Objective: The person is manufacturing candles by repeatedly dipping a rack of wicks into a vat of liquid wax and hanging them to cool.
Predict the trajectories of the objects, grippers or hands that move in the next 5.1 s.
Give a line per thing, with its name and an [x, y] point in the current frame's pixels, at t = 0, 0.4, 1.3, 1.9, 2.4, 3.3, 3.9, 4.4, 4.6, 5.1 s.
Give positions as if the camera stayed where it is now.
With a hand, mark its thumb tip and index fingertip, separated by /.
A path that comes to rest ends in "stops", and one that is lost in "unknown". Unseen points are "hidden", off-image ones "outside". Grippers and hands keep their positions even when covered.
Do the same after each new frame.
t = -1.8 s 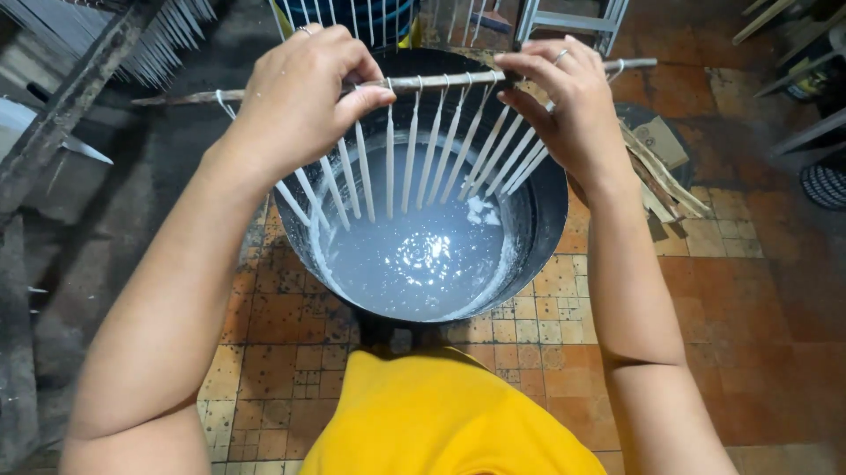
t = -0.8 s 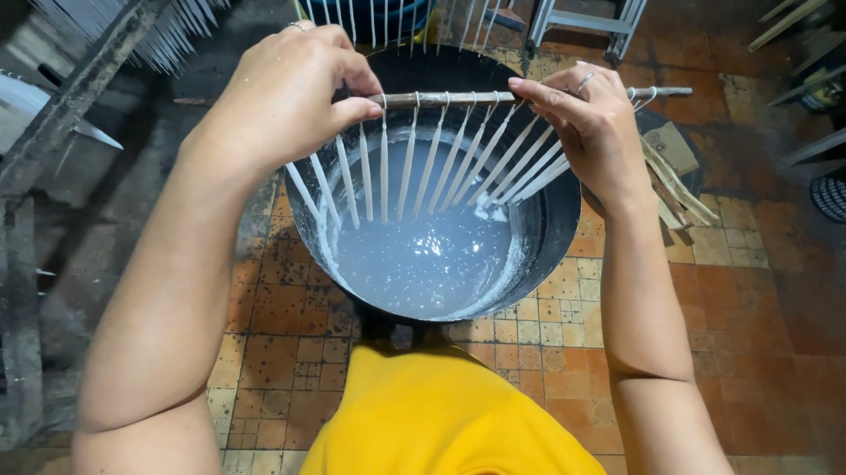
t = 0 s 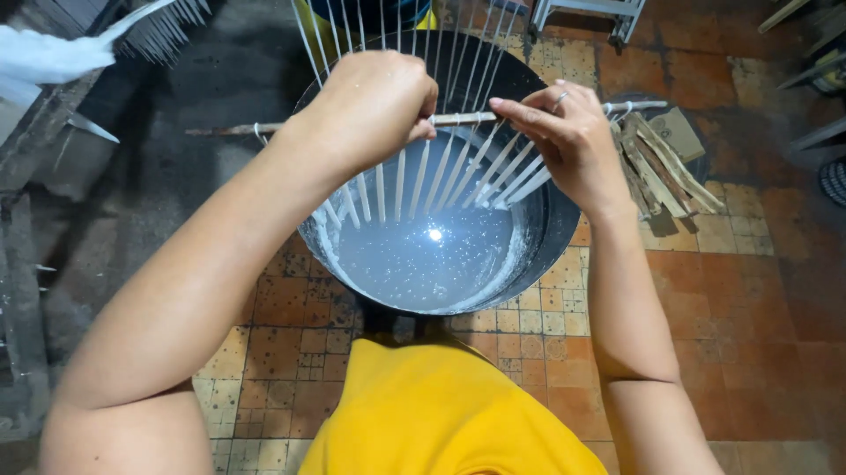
wooden stick rack with hanging white candles: [436, 120] [433, 157] [441, 220] [440, 236] [419, 176] [404, 196] [411, 143] [445, 89] [451, 92] [451, 127]
left hand: [434, 133]/[418, 127] [425, 169]/[412, 157] [429, 228]/[425, 219] [430, 245]/[428, 239] [405, 178]/[404, 180] [394, 196]/[393, 199] [402, 151]/[398, 144] [435, 98]/[421, 90] [445, 100]/[435, 86] [445, 140]/[438, 121]
right hand: [521, 121]/[497, 99] [516, 154]/[527, 106] [483, 264]/[487, 260] [468, 269]/[469, 266] [466, 252]/[467, 250] [465, 245]/[468, 242] [457, 281]/[459, 276] [461, 275]/[460, 271] [458, 278]/[457, 274] [494, 247]/[490, 232]

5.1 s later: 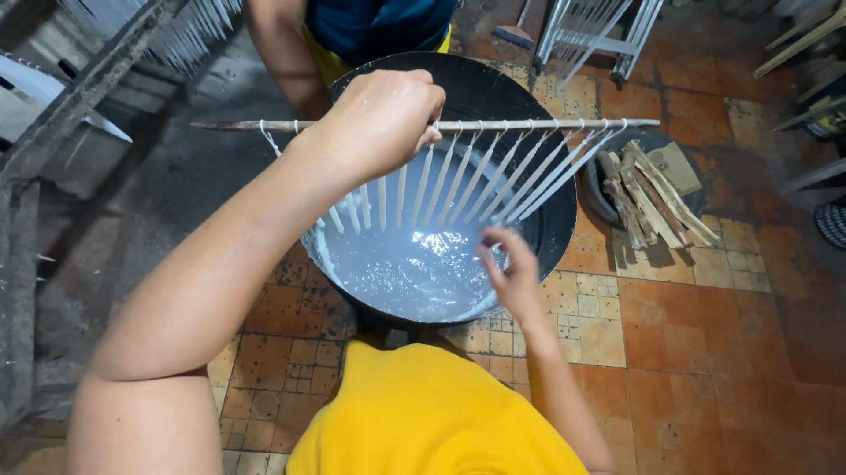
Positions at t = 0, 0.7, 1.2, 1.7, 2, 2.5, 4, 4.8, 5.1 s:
wooden stick rack with hanging white candles: [442, 127] [436, 146] [441, 149] [440, 164] [433, 178] [421, 169] [414, 192] [437, 108] [438, 100]
left hand: [436, 138]/[430, 120] [429, 154]/[420, 143] [435, 159]/[427, 147] [435, 172]/[430, 161] [426, 184]/[420, 174] [412, 172]/[409, 170] [406, 197]/[403, 195] [424, 114]/[417, 106] [423, 112]/[415, 94]
right hand: [481, 250]/[478, 234] [554, 250]/[546, 246] [497, 272]/[487, 283] [483, 275]/[478, 291] [478, 277]/[475, 293] [461, 252]/[462, 268] [462, 263]/[466, 278] [521, 123]/[518, 104] [528, 112]/[528, 99]

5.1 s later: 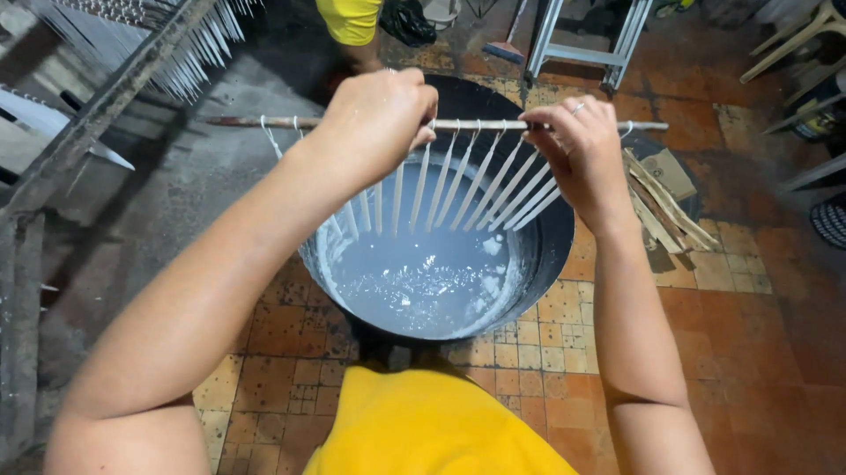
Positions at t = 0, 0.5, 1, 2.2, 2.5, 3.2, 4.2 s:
wooden stick rack with hanging white candles: [443, 124] [439, 113] [438, 126] [407, 222] [409, 206] [409, 121] [446, 53]
left hand: [429, 136]/[421, 120] [425, 123]/[404, 112] [412, 136]/[403, 128] [393, 217]/[395, 219] [391, 201]/[395, 204] [384, 125]/[382, 112] [364, 103]/[352, 108]
right hand: [529, 132]/[528, 120] [536, 123]/[540, 112] [529, 136]/[535, 109] [442, 228]/[444, 224] [443, 211]/[446, 207] [475, 129]/[472, 120] [571, 79]/[573, 70]

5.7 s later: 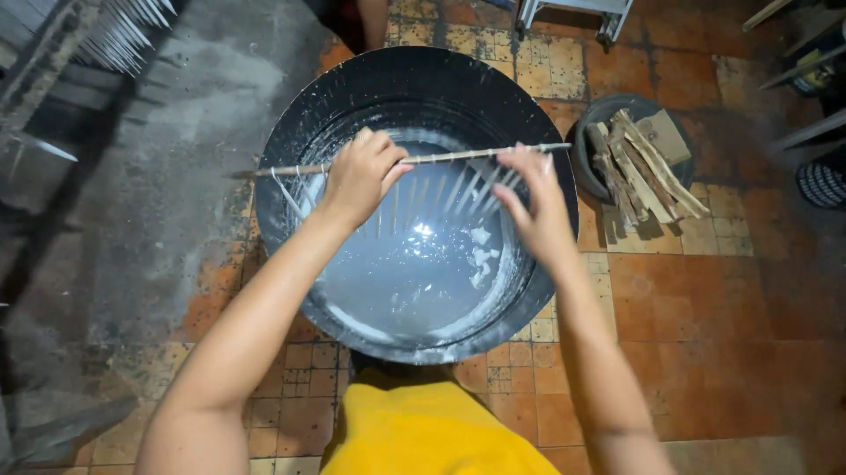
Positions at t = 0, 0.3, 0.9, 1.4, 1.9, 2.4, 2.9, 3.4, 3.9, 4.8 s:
wooden stick rack with hanging white candles: [412, 160] [403, 163] [392, 173] [387, 179] [391, 162] [405, 85] [432, 9] [429, 25] [477, 69] [490, 115]
left hand: [411, 166]/[402, 161] [405, 168]/[398, 165] [396, 176]/[390, 172] [387, 184]/[382, 182] [390, 168]/[386, 164] [407, 92]/[394, 90] [436, 23]/[416, 8] [463, 32]/[423, 19] [481, 84]/[457, 70] [475, 124]/[458, 100]
right hand: [495, 187]/[496, 160] [472, 264]/[472, 246] [466, 264]/[461, 253] [460, 274]/[453, 262] [457, 283]/[450, 271] [463, 317]/[455, 302] [477, 323]/[469, 303] [484, 291]/[480, 283] [542, 252]/[540, 241] [565, 228]/[566, 202]

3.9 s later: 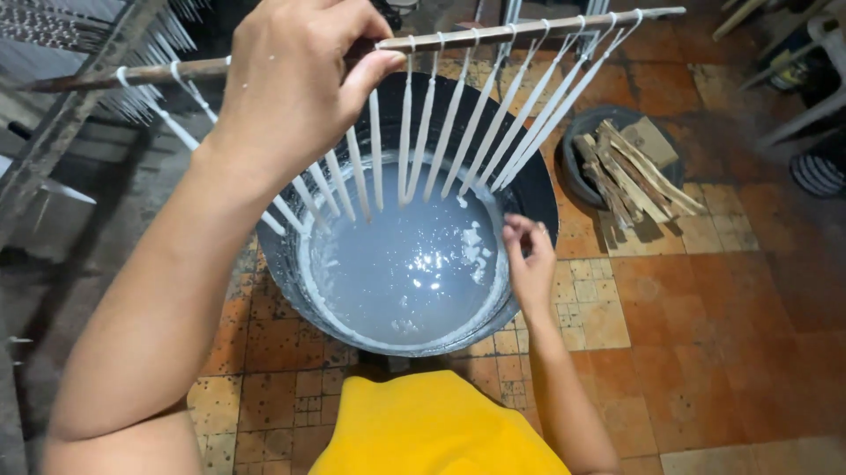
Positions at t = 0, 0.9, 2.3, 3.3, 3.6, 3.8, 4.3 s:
wooden stick rack with hanging white candles: [394, 45] [412, 82] [399, 76] [377, 180] [381, 206] [383, 207] [384, 195]
left hand: [400, 58]/[378, 47] [402, 91]/[383, 71] [394, 88]/[374, 73] [374, 185]/[372, 182] [382, 209]/[379, 208] [383, 211]/[379, 210] [384, 199]/[380, 198]
right hand: [507, 229]/[506, 220] [525, 204]/[524, 182] [427, 350]/[467, 356] [449, 286]/[444, 284] [443, 283]/[436, 279] [448, 283]/[441, 282] [446, 287]/[450, 299]

